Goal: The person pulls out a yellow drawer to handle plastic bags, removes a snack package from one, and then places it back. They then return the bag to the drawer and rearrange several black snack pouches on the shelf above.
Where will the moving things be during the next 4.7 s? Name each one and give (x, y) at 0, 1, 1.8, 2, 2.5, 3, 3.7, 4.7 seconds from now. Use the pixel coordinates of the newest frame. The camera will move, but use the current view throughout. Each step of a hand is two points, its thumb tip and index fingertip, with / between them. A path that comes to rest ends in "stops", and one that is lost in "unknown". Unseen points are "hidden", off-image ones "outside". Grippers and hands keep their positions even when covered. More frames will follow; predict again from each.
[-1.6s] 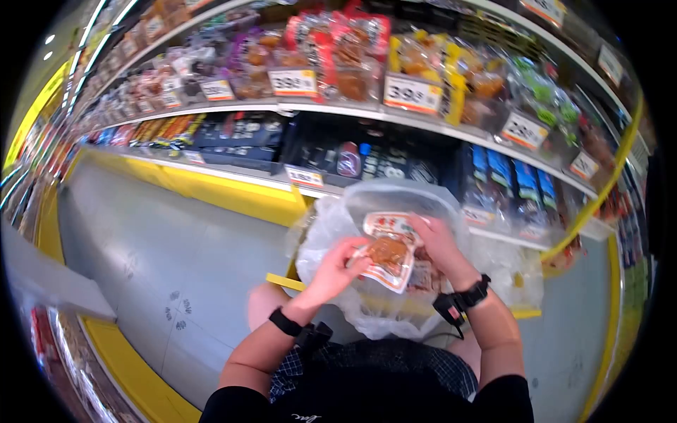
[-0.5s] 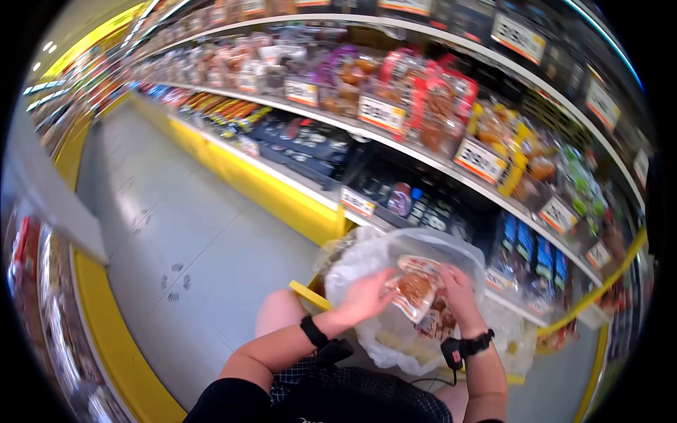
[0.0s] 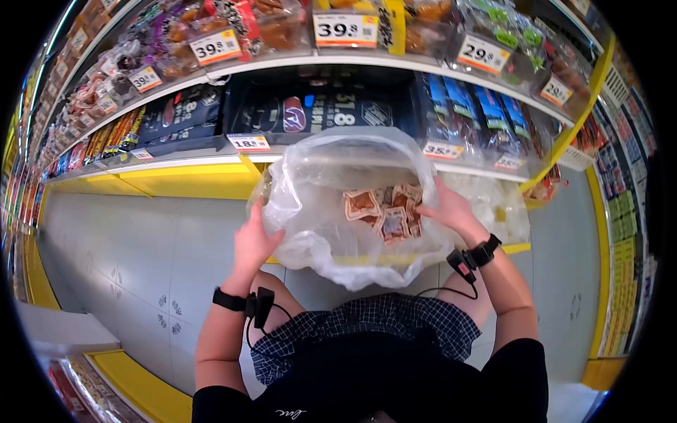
translucent plastic bag of red and white snack packets: (354, 209) (334, 200) (305, 191) (317, 188) (311, 205) stops
clear plastic bag of brown snack sticks: hidden (419, 182) (419, 182) (419, 182) (419, 182) (395, 215) (402, 221) (400, 212)
left hand: (280, 231)/(259, 199) (235, 160)/(237, 156) (186, 135)/(184, 125) (287, 171)/(286, 137) (285, 226)/(290, 183) (282, 219)/(283, 192) (287, 215)/(283, 190) (281, 222)/(286, 191)
right hand: (425, 200)/(437, 173) (430, 228)/(432, 201) (375, 202)/(365, 199) (328, 201)/(324, 204) (397, 203)/(399, 202) (372, 218)/(376, 217) (414, 179)/(413, 173) (409, 205)/(420, 208)

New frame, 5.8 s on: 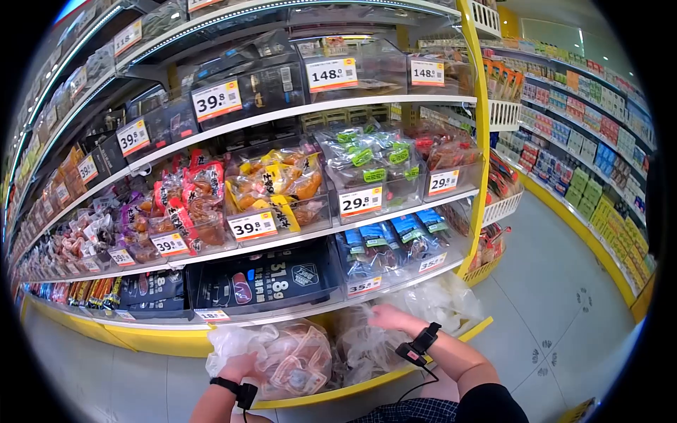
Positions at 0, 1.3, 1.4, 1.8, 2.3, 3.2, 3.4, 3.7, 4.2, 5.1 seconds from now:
translucent plastic bag of red and white snack packets: (280, 360) (263, 355) stops
clear plastic bag of brown snack sticks: (365, 344) (340, 341) (341, 334) (340, 340) (353, 332) (340, 285) (344, 237) (382, 192) (426, 196) (399, 199)
left hand: (265, 376)/(258, 355) (317, 343)/(312, 345) (317, 344)/(312, 347) (302, 342)/(301, 335) (297, 342)/(303, 345) (290, 318)/(289, 308) (249, 300)/(253, 292) (223, 250)/(231, 253) (366, 255)/(350, 263) (366, 273)/(345, 288)
right hand: (368, 318)/(373, 315) (337, 347)/(334, 324) (339, 343)/(339, 328) (367, 299)/(364, 294) (395, 270)/(394, 266) (375, 276)/(383, 246) (377, 251)/(382, 228) (416, 232)/(409, 229) (480, 204)/(468, 208) (458, 201)/(449, 206)

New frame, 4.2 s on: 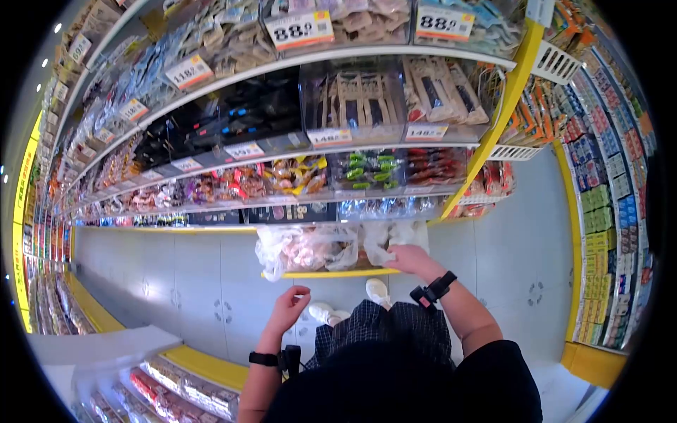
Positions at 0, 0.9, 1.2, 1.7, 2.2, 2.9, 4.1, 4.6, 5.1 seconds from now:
clear plastic bag of brown snack sticks: (358, 245) (350, 235) (351, 245) (325, 243) (346, 239) (329, 232) (346, 244) (359, 244) (354, 247)
left hand: (307, 290)/(306, 285) (305, 294)/(304, 289) (305, 292)/(303, 286) (306, 310)/(304, 307) (305, 300)/(304, 298) (326, 259)/(321, 254) (345, 282)/(346, 282) (351, 292)/(350, 295) (349, 289)/(346, 294)
right hand: (391, 252)/(393, 242) (384, 241)/(386, 233) (380, 239)/(382, 231) (338, 250)/(332, 244) (378, 251)/(379, 251) (316, 260)/(314, 259) (384, 257)/(385, 257) (392, 257)/(396, 255) (375, 251)/(376, 251)

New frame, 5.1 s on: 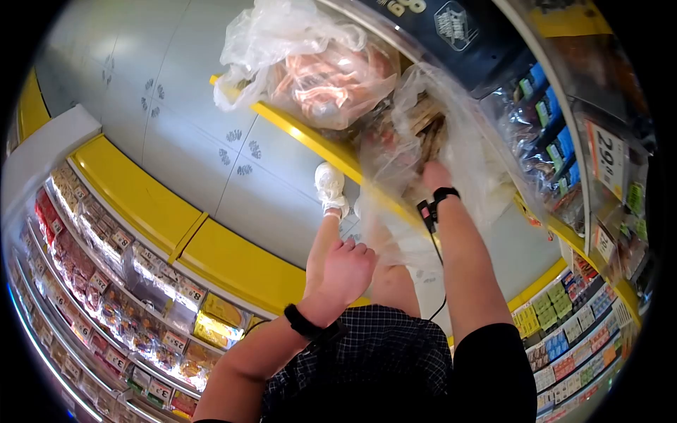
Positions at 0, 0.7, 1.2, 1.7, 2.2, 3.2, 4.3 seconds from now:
clear plastic bag of brown snack sticks: (418, 153) (421, 153) (420, 164) (439, 164) (409, 139) (405, 140) (392, 138)
plastic bag of white packets: (476, 180) (476, 180) (476, 180) (476, 180) (476, 180) (471, 188) (465, 194)
left hand: (375, 256)/(364, 261) (376, 258)/(367, 260) (312, 221)/(302, 226) (333, 151)/(357, 179) (287, 121)/(295, 126) (300, 124)/(307, 127) (284, 134)/(289, 140)
right hand: (426, 170)/(425, 166) (448, 171)/(446, 159) (495, 213)/(510, 198) (325, 248)/(320, 252) (472, 199)/(507, 203) (473, 191)/(469, 186) (499, 234)/(496, 235)

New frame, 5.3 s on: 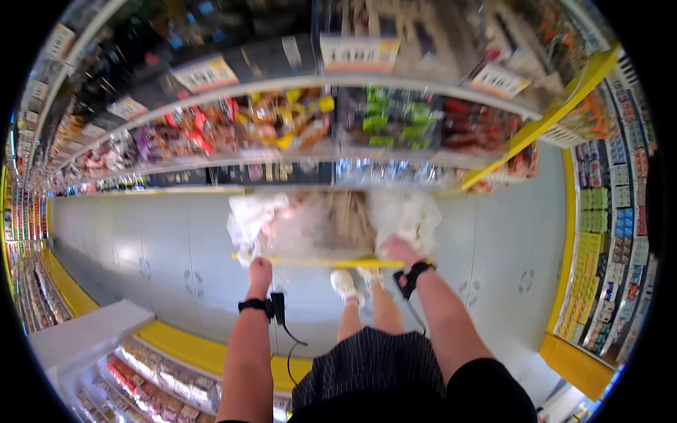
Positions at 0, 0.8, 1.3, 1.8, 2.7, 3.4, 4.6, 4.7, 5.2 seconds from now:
translucent plastic bag of red and white snack packets: (270, 224) (270, 224) (270, 224) (270, 224) (270, 224) (270, 224) (303, 218) (302, 219) (292, 220)
clear plastic bag of brown snack sticks: (328, 227) (335, 225) (335, 225) (335, 225) (335, 225) (335, 225) (331, 213) (331, 215) (308, 212)
left hand: (265, 260)/(267, 261) (285, 281)/(288, 284) (236, 309)/(239, 310) (231, 312)/(234, 312) (236, 318)/(239, 318) (254, 279)/(230, 275) (332, 236)/(332, 232) (326, 240)/(326, 235) (326, 233)/(321, 228)
right hand: (386, 246)/(383, 243) (370, 276)/(372, 272) (422, 276)/(421, 277) (414, 268)/(414, 270) (430, 276)/(428, 276) (435, 228)/(449, 223) (341, 223)/(337, 215) (344, 216)/(340, 210) (319, 222)/(318, 209)

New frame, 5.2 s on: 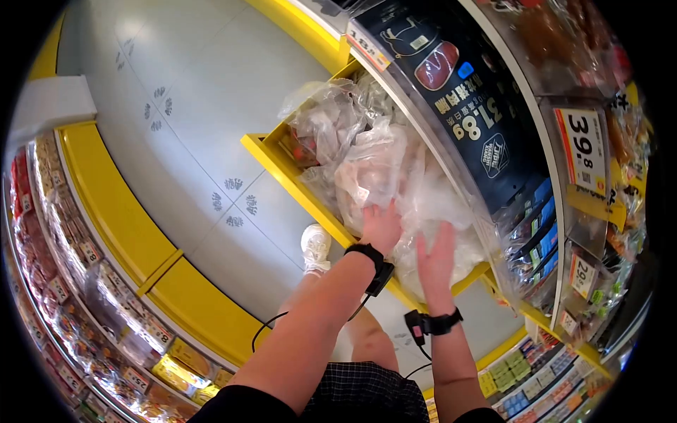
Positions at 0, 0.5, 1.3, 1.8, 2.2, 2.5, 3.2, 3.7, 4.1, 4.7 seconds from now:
crumpled clear plastic bag of dark snacks: (328, 122) (328, 122) (328, 122) (328, 122) (328, 122) (328, 122) (329, 128) (332, 114) (345, 136) (380, 151)
left hand: (399, 230)/(394, 215) (297, 260)/(296, 249) (259, 360)/(260, 344) outside (122, 382)/(125, 352) (52, 206)/(67, 185) (187, 239)/(189, 231) (335, 153)/(331, 128) (356, 188)/(350, 185) (368, 389)/(347, 371)
right hand: (427, 230)/(443, 216) (426, 218)/(429, 215) (495, 374)/(491, 364) (490, 375)/(489, 362) (449, 363)/(445, 351) (381, 282)/(377, 275) (362, 118)/(372, 118) (322, 195)/(323, 191) (317, 216)/(320, 215) (423, 223)/(391, 222)

